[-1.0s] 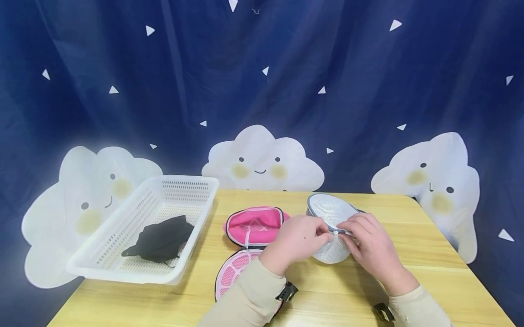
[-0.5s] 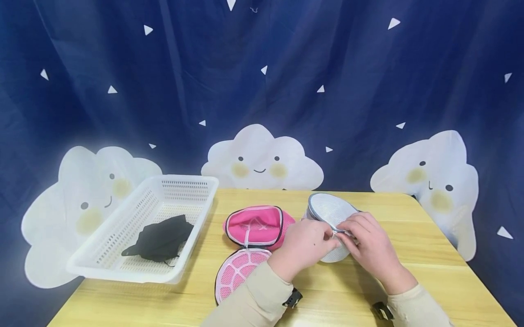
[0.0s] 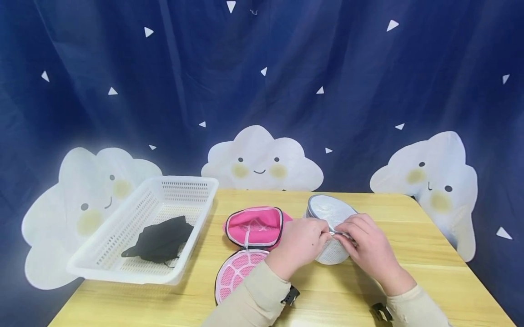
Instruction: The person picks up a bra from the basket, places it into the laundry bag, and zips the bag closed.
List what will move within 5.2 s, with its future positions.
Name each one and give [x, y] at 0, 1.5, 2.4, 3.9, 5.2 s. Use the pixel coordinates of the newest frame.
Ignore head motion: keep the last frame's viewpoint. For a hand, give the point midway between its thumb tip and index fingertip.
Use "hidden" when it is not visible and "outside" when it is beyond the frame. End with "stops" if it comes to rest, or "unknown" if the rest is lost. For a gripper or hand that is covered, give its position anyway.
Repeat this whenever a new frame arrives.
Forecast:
left hand: [326, 239] [312, 230] [317, 234] [325, 241] [312, 232]
right hand: [335, 234] [350, 229] [344, 231] [334, 238] [344, 231]

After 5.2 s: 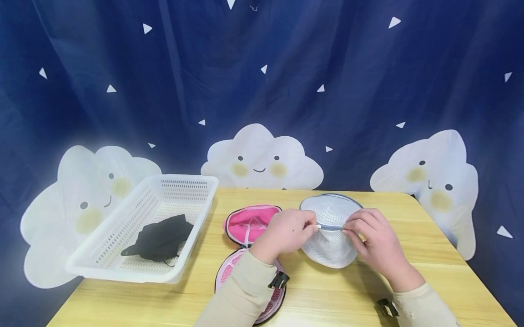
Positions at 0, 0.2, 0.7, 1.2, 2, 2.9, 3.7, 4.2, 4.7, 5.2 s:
left hand: [312, 231] [313, 231] [314, 231] [315, 233] [320, 236] [325, 240] [326, 241] [323, 240] [321, 240] [316, 236]
right hand: [345, 230] [345, 230] [345, 230] [344, 231] [340, 233] [334, 237] [331, 236] [332, 238] [332, 239] [340, 234]

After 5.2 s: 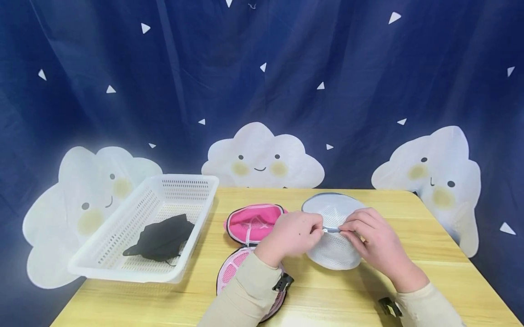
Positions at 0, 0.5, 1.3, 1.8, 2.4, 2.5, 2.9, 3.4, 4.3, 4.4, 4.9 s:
right hand: [341, 232] [346, 230] [344, 229] [343, 230] [340, 233] [340, 234] [334, 235] stops

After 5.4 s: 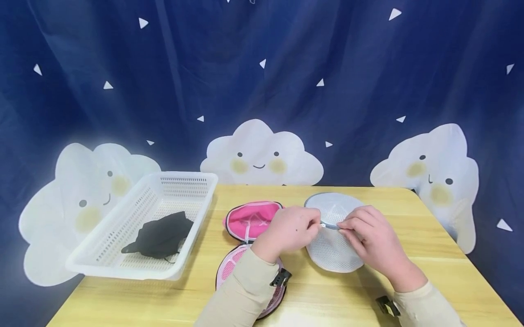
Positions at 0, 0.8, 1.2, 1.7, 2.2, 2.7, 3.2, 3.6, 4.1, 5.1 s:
left hand: [314, 228] [316, 230] [319, 233] [322, 235] [324, 236] [322, 235] [320, 234] [317, 232] stops

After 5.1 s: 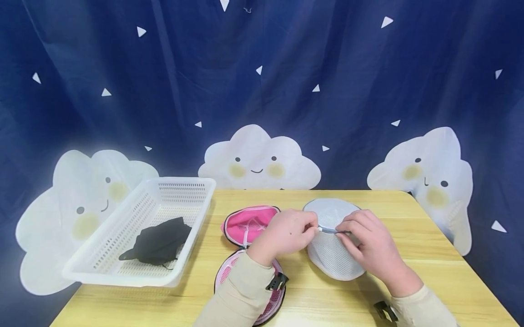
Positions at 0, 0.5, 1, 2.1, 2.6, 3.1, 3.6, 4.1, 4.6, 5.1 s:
left hand: [312, 232] [318, 236] [320, 239] [318, 238] [313, 234] [307, 230] [312, 233] [315, 234] [318, 238] [322, 242]

